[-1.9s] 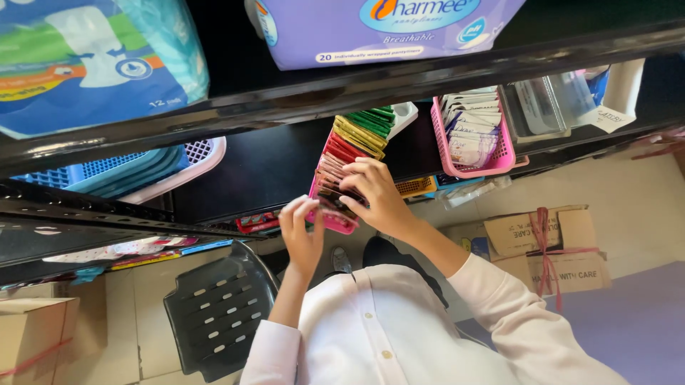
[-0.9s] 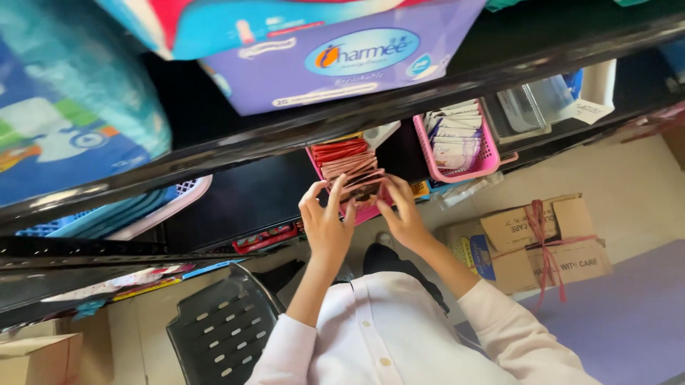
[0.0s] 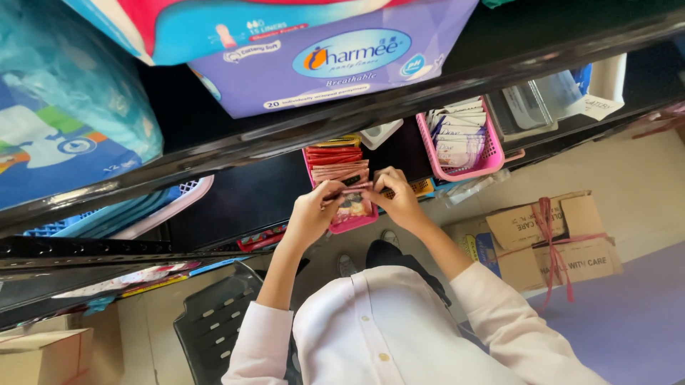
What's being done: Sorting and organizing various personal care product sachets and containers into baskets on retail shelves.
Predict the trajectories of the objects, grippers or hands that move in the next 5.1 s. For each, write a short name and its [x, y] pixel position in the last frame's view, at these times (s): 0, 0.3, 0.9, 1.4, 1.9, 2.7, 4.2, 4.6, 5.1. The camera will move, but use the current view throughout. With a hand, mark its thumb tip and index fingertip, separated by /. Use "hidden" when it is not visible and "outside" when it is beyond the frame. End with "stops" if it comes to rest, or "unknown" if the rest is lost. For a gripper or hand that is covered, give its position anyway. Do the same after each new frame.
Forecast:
pink basket of colorful sachets: [338, 178] [338, 178] [338, 178] [338, 178] [338, 178] [338, 178] [338, 178] [327, 167] [317, 167]
small bunch of pink foil sachets: [351, 195] [353, 195] [349, 194] [340, 188] [338, 191] stops
left hand: [343, 200]/[341, 187] [355, 211]/[343, 194] [350, 209]/[335, 190] [355, 196]/[348, 162] [351, 202]/[347, 174] [326, 178]/[313, 159] [270, 134]/[276, 120] [323, 173]/[298, 156] [365, 196]/[339, 156]
right hand: [365, 195]/[379, 192] [368, 198]/[373, 192] [360, 204]/[363, 193] [360, 182]/[361, 153] [368, 190]/[364, 165] [361, 180]/[368, 154] [366, 180]/[370, 158] [354, 126]/[343, 125] [355, 153]/[336, 148]

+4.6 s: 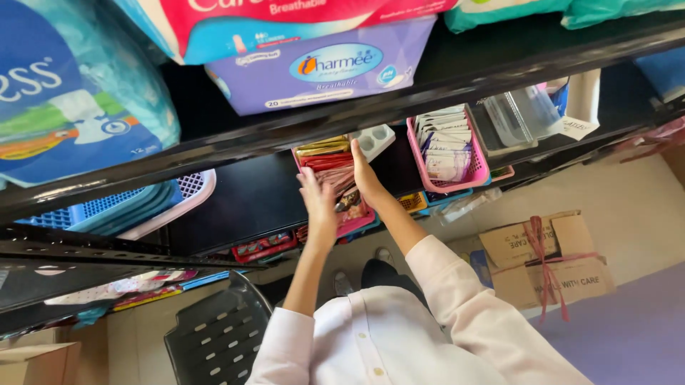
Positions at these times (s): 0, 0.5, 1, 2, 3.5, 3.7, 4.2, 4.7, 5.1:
pink basket of colorful sachets: [333, 180] [321, 181] [318, 178] [360, 175] stops
stack of white hair-care sachets: [445, 143] [445, 143] [445, 143] [458, 154] [453, 153] [453, 155] [455, 163] stops
left hand: [328, 188]/[304, 171] [369, 209]/[344, 170] [354, 202]/[328, 162] [445, 177]/[451, 143] [461, 186]/[457, 128] [458, 186]/[458, 136] [455, 189]/[455, 132] [479, 185]/[456, 133] [485, 171]/[455, 139]
right hand: [357, 142]/[346, 142] [358, 168]/[340, 164] [452, 187]/[452, 169] [478, 179]/[482, 153] [454, 132]/[454, 109] [442, 123]/[436, 109] [449, 130]/[436, 132] [449, 142]/[436, 140] [451, 142]/[437, 140]

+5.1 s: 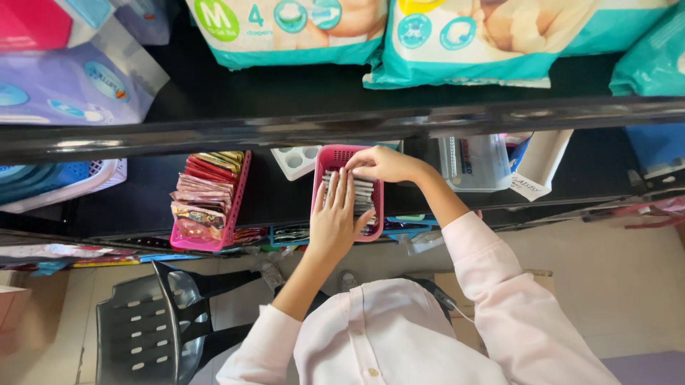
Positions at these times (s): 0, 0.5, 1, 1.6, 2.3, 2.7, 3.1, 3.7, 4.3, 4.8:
stack of white hair-care sachets: [353, 198] [355, 196] [352, 190] [351, 183] stops
left hand: [374, 211]/[348, 173] [372, 206]/[348, 175] [370, 204]/[351, 178] [368, 201]/[352, 179] [367, 202]/[352, 182] [367, 201]/[353, 182] [366, 202]/[354, 185] [366, 200]/[354, 183] stops
right hand: [356, 174]/[347, 168] [362, 182]/[350, 169] [361, 163]/[352, 153] [353, 176]/[353, 155] [352, 176]/[354, 151] [365, 152]/[368, 142] [364, 154]/[362, 144] [356, 176]/[357, 158] [364, 151]/[372, 147] [363, 161]/[363, 151]

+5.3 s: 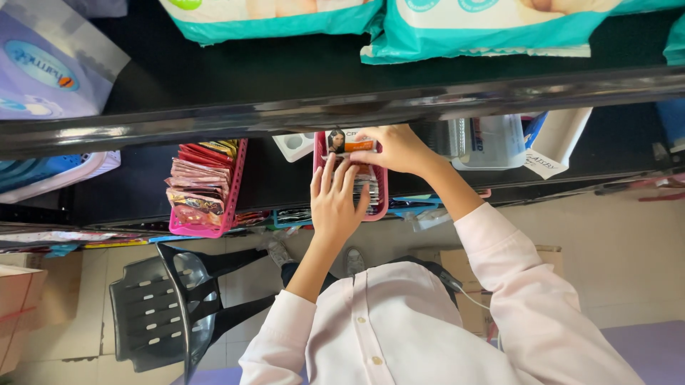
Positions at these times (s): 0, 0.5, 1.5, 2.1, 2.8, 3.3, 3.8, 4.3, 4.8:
left hand: [365, 183]/[353, 163] [365, 185]/[354, 179] [364, 185]/[356, 170] [365, 185]/[356, 171] [361, 182]/[354, 173] [361, 182]/[354, 177] [360, 195]/[356, 183] [349, 210]/[352, 194] [344, 209]/[351, 194]
right hand: [353, 156]/[357, 138] [366, 138]/[366, 130] [362, 140]/[372, 131] [362, 141]/[367, 131] [365, 155]/[363, 144] [358, 164]/[361, 155] [365, 155]/[368, 149] [363, 152]/[362, 138] [364, 192]/[359, 175]

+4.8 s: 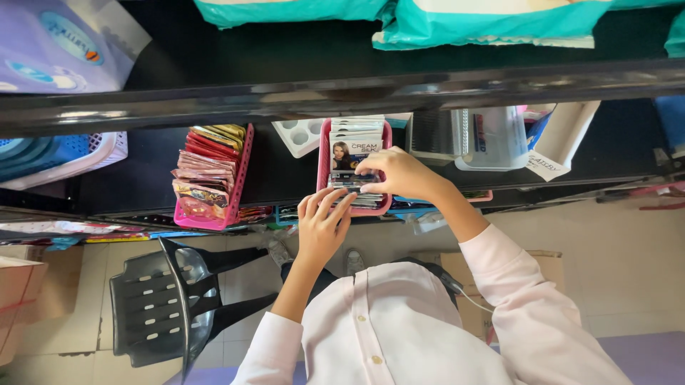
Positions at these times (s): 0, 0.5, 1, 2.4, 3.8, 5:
right hand: [366, 191]/[361, 175] [366, 168]/[362, 165] [359, 175]/[362, 170] [358, 197]/[354, 166] [359, 172]/[355, 168] [358, 172]/[357, 165]

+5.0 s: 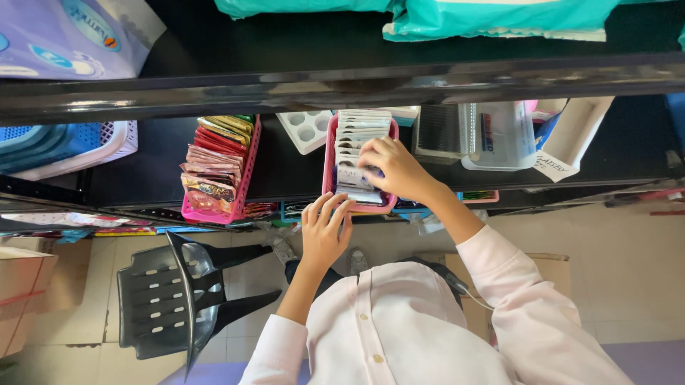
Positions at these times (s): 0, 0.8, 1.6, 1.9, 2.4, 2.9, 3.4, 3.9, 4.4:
left hand: [347, 214]/[352, 200] [345, 214]/[350, 197] [343, 214]/[346, 193] [342, 214]/[346, 193] [343, 214]/[346, 198] [347, 215]/[348, 189] [364, 212]/[335, 171] [319, 198]/[304, 181] [203, 235]/[189, 229]
right hand: [364, 176]/[363, 169] [370, 172]/[368, 165] [362, 196]/[367, 189] [369, 182]/[366, 173] [368, 188]/[366, 182] [365, 189]/[364, 158] [388, 191]/[406, 150] [388, 196]/[398, 180] [393, 198]/[400, 192]

